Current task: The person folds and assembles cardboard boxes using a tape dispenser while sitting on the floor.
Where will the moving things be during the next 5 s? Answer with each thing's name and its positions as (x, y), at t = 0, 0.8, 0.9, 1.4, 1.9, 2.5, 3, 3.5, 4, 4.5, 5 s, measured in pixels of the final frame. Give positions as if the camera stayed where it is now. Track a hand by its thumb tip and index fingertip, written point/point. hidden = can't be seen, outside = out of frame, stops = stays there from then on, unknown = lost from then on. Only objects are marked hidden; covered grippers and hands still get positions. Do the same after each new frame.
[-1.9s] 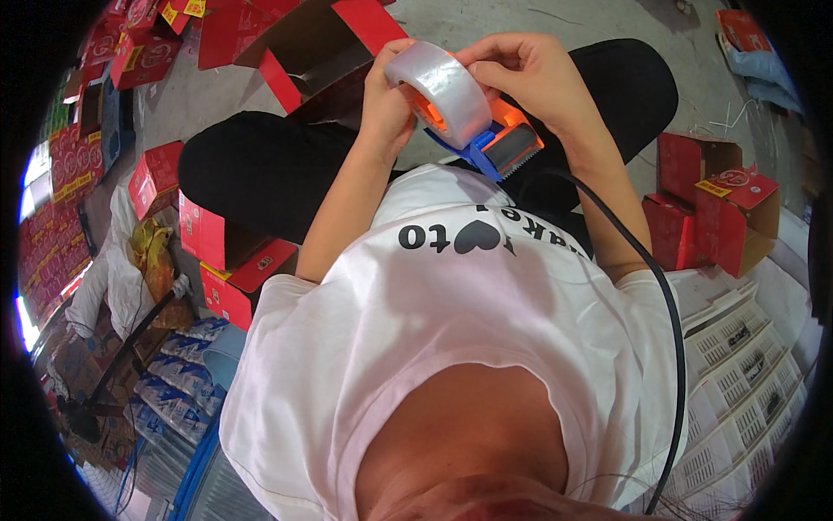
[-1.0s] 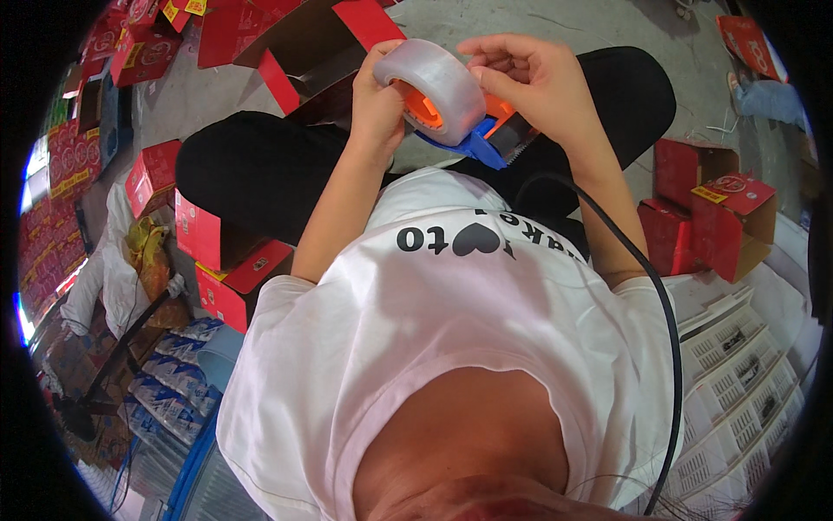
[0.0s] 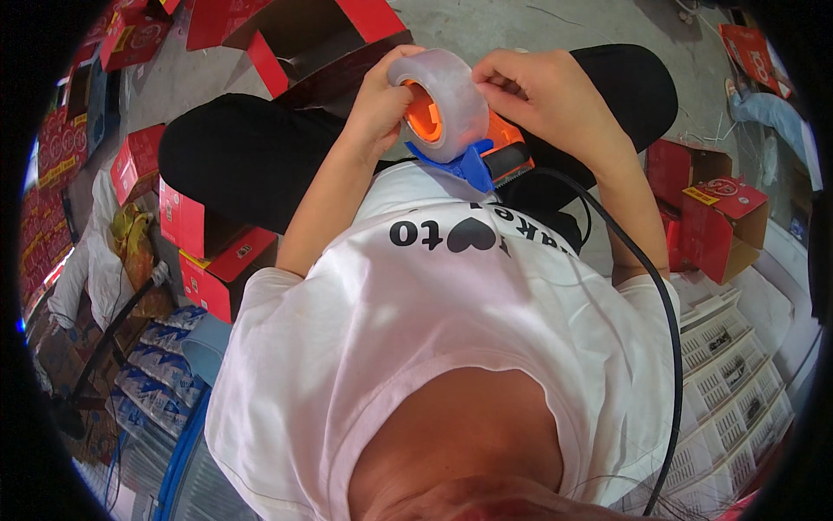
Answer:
blue and orange tape dispenser: (458, 117) (456, 111) (455, 111) (456, 109) (457, 106) (458, 108) (461, 105) (469, 98) (460, 90) (426, 84) (394, 62)
strip of clear tape: hidden hidden hidden hidden hidden hidden hidden hidden hidden (544, 104) (541, 75)
left hand: (424, 90)/(433, 57) (417, 89)/(427, 53) (418, 89)/(428, 53) (420, 88)/(428, 54) (418, 84)/(425, 47) (422, 81)/(430, 48) (421, 86)/(429, 52) (424, 88)/(436, 50) (416, 77)/(421, 46) (370, 87)/(382, 46) (345, 66)/(355, 30)
right hand: (483, 90)/(483, 74) (497, 95)/(496, 84) (497, 96)/(496, 85) (498, 91)/(495, 79) (509, 96)/(513, 87) (503, 106)/(483, 83) (481, 98)/(475, 82) (506, 94)/(504, 70) (534, 108)/(535, 86) (580, 118)/(581, 97) (600, 108)/(605, 62)

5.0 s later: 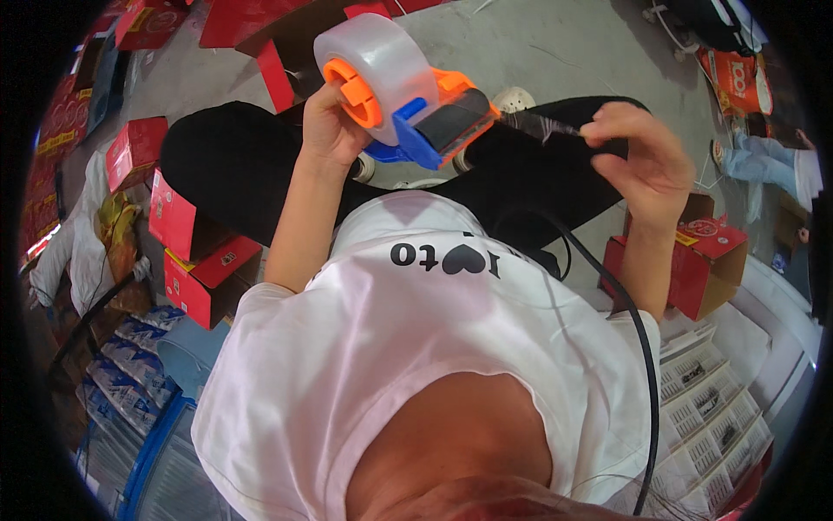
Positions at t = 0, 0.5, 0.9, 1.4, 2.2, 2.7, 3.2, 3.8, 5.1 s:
blue and orange tape dispenser: (401, 94) (420, 59) (517, 25) (547, 28) (597, 16) (652, 12) (696, 32) (738, 68) (737, 71)
strip of clear tape: (540, 126) (539, 140) (537, 151) (535, 165) (527, 175) (551, 182) (543, 209) (465, 246) outside
left hand: (354, 91)/(367, 55) (318, 18)/outside unknown
right hand: (590, 160)/(601, 119) (447, 169)/(456, 36) (475, 81)/(516, 11) (483, 60)/(539, 6) (556, 21)/(629, 2) outside outside/(698, 17) (696, 24)/(750, 65) (755, 74)/(728, 55)

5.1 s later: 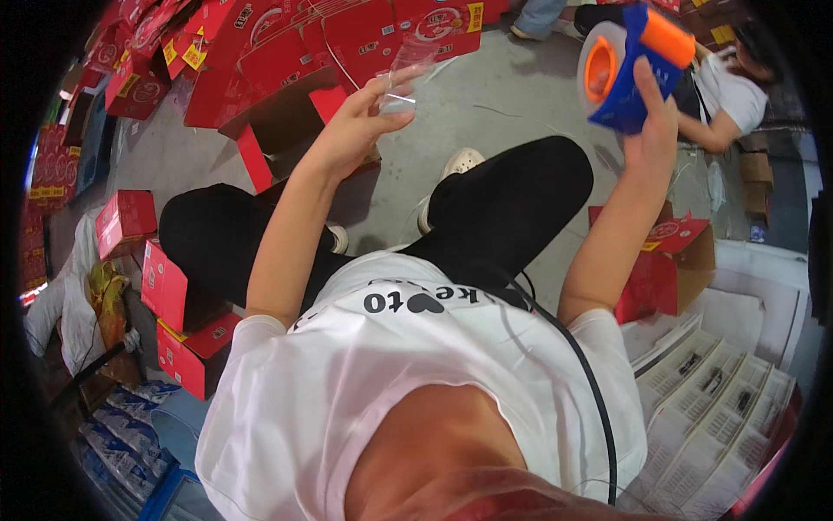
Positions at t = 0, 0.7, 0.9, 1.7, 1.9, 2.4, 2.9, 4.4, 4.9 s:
blue and orange tape dispenser: (633, 68) (577, 129) (543, 129) (451, 102) (447, 105) (440, 103) (344, 95) (330, 113) (290, 125)
strip of clear tape: (404, 81) (412, 131) (407, 149) (394, 206) hidden hidden hidden hidden hidden
red cardboard box: (289, 133) (289, 133) (289, 133) (289, 133) (289, 133) (289, 133) (289, 133) (304, 130) (331, 141)
left hand: (410, 105)/(415, 75) (416, 137)/(418, 132) (404, 182)/(401, 188) (395, 209)/(396, 211) (395, 202)/(394, 205) (354, 205)/(362, 207) (284, 230)/(262, 195) (302, 127)/(311, 124) (269, 144)/(261, 152)
right hand: (646, 61)/(624, 57) (567, 122)/(563, 132) (534, 126)/(529, 132) (440, 108)/(447, 107) (434, 111)/(443, 110) (427, 112)/(435, 108) (356, 102)/(355, 94) (335, 118)/(340, 116) (278, 130)/(305, 122)

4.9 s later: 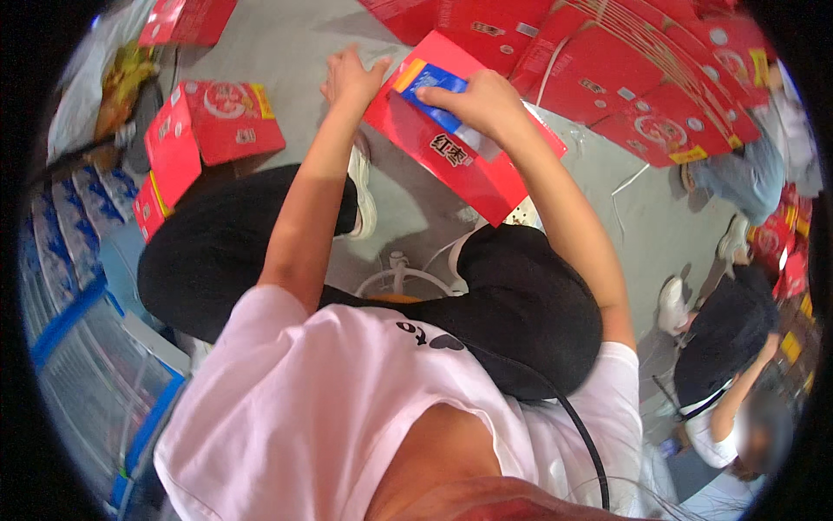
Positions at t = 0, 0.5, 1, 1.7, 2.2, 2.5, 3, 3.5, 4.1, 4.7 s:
blue and orange tape dispenser: (437, 96) (567, 226) (592, 240) (627, 348) (670, 328) (650, 284) (586, 311) (560, 310) hidden hidden
red cardboard box: (462, 137) (464, 132) (512, 132) (616, 277) (616, 277) (616, 277) (616, 277) (616, 277) (616, 277) hidden
pair of red cardboard boxes: (202, 141) (202, 141) (202, 141) (202, 141) (202, 141) (182, 164) (180, 155) hidden (631, 217) (556, 390)
red cardboard box: (186, 21) (186, 21) (186, 21) (186, 21) (186, 21) (186, 21) (186, 21) (186, 21) (186, 21) (146, 48)
left hand: (393, 65)/(376, 61) (393, 62)/(394, 73) (431, 58)/(436, 67) (591, 177)/(600, 153) (207, 208)/(169, 203) (180, 185)/(164, 182) (136, 160)/(131, 153) unknown
right hand: (420, 97)/(455, 101) (565, 237)/(574, 237) (574, 248)/(592, 227) (619, 348)/(628, 352) (663, 315)/(661, 313) (653, 297)/(649, 289) (580, 320)/(582, 318) (555, 316)/(557, 314) (659, 339)/(673, 322) (672, 266)/(682, 241)

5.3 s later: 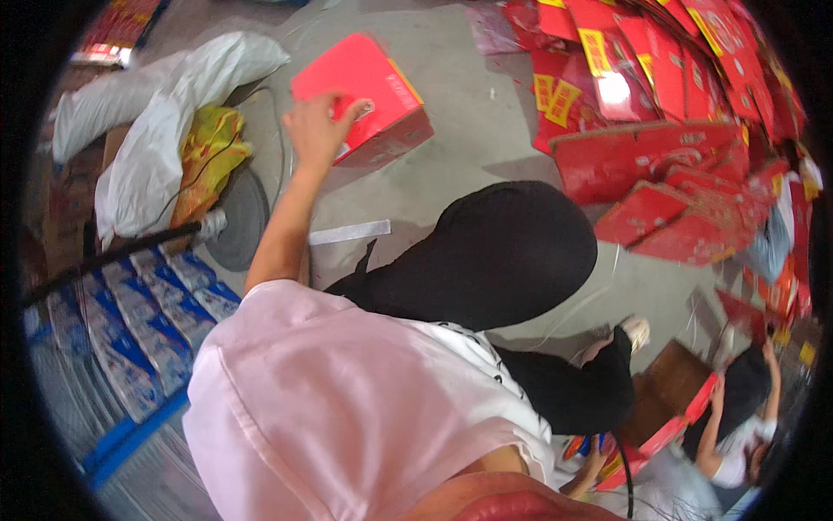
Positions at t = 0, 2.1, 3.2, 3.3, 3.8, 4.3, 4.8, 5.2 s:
blue and orange tape dispenser: (583, 445) (664, 329) (631, 340) (641, 333) (641, 354) (640, 417) (686, 387) (669, 349)
red cardboard box: (362, 104) (707, 410) stops
red cardboard box: hidden (690, 246) (655, 273) (662, 278) (655, 285) (657, 340) (653, 313) (639, 309)
left hand: (366, 113)/(328, 84) (684, 230)/(701, 225) (699, 242)/(692, 249) (705, 254)/(699, 263) (707, 252)/(701, 260) (670, 274)/(687, 283) (649, 305)/(680, 291) (673, 285)/(684, 248)
right hand: (608, 437)/(613, 431) (658, 328)/(656, 324) (621, 330)/(618, 347) (626, 318)/(628, 338) (627, 349)/(632, 355) (640, 389)/(635, 421) (677, 396)/(682, 390) (675, 362)/(666, 357)

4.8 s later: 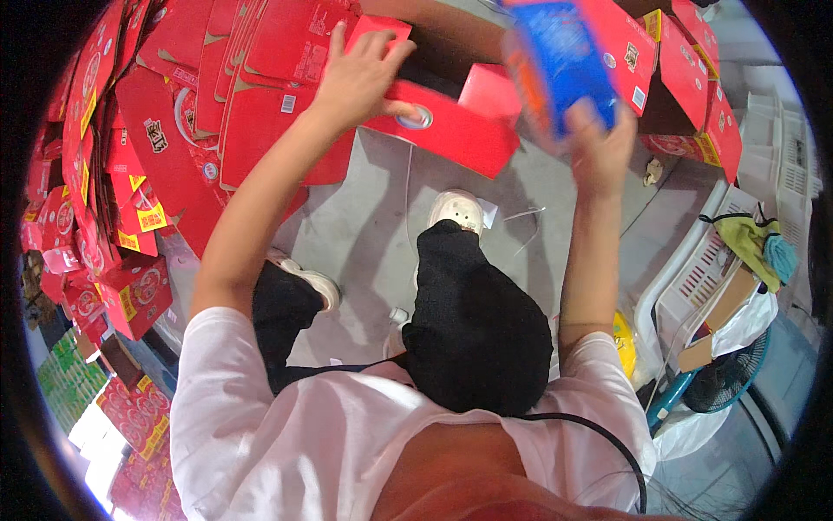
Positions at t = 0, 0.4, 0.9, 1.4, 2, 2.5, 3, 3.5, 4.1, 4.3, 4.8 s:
blue and orange tape dispenser: (560, 68) (490, 80) (479, 109) (406, 77) (578, 192) (570, 175) (552, 164) (553, 206) (527, 179) (520, 181) (497, 157)
red cardboard box: (436, 98) (438, 112) (438, 116) (444, 114) (443, 115) (428, 95) (448, 104) (494, 101) outside outside outside
left hand: (413, 113)/(402, 50) (398, 58)/(351, 38) (425, 72)/(432, 78) (352, 62)/(336, 59) (364, 58)/(355, 76) (330, 82)/(345, 88) (372, 103)/(380, 98) (385, 96)/(361, 42) (529, 20)/outside (439, 5)/outside (274, 76)/(239, 52)
right hand: (564, 103)/(571, 73) (516, 74)/(512, 84) (504, 121)/(497, 118) (405, 75)/(421, 84) (581, 196)/(580, 194) (559, 207)/(575, 196) (541, 189)/(559, 178) (545, 201)/(553, 201) (533, 189)/(532, 196) (535, 187)/(520, 192) (505, 174)/(484, 170)

